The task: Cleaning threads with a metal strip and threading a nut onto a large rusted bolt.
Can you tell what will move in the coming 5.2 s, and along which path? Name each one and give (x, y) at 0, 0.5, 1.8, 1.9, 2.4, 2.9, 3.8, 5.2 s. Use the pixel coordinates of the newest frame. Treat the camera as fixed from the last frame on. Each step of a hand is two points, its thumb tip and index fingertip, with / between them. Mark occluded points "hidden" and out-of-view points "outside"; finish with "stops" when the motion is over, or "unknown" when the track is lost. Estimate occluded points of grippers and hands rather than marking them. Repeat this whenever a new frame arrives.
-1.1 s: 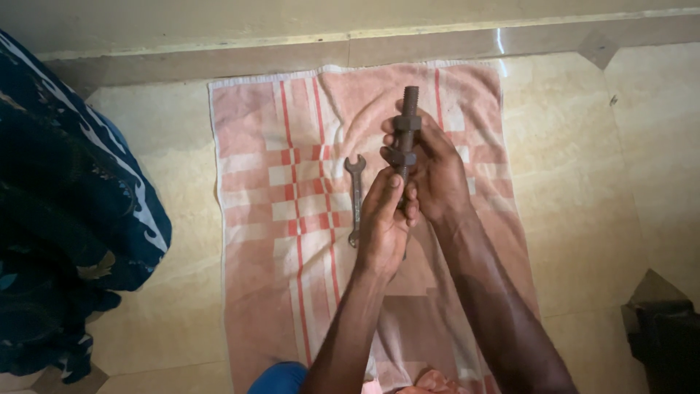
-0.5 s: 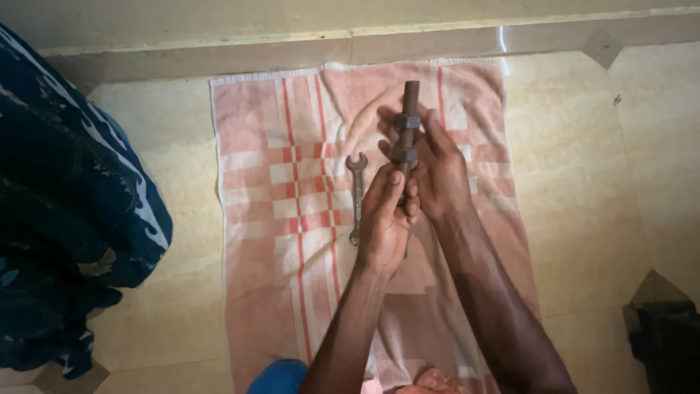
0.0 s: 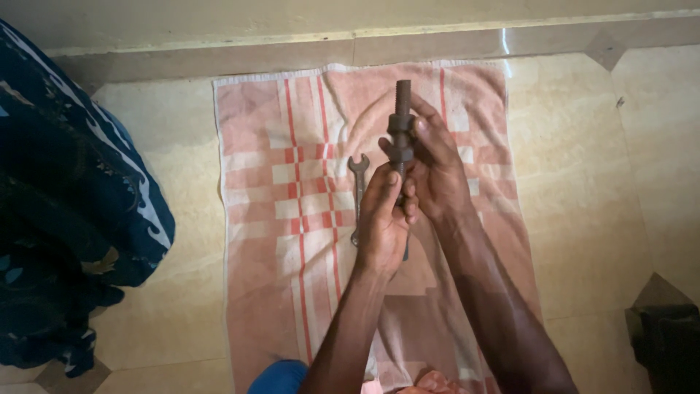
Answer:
right hand: (426, 122)/(410, 99) (435, 112)/(404, 94) (435, 116)/(407, 96) (439, 114)/(412, 91) (424, 115)/(394, 97) (448, 115)/(414, 92) (427, 119)/(402, 99) (434, 122)/(406, 100)

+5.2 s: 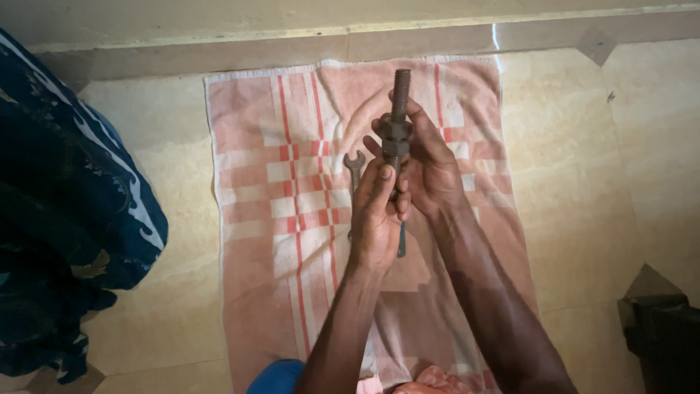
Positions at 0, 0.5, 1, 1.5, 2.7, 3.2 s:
left hand: (383, 170)/(399, 157) (387, 167)/(403, 153) (383, 167)/(399, 154) (378, 163)/(395, 159) (379, 152)/(400, 161) (396, 155)/(399, 160)
right hand: (428, 119)/(399, 97) (427, 110)/(387, 104) (436, 118)/(404, 107) (391, 137)/(406, 116) (422, 132)/(388, 131) (416, 135)/(385, 138)

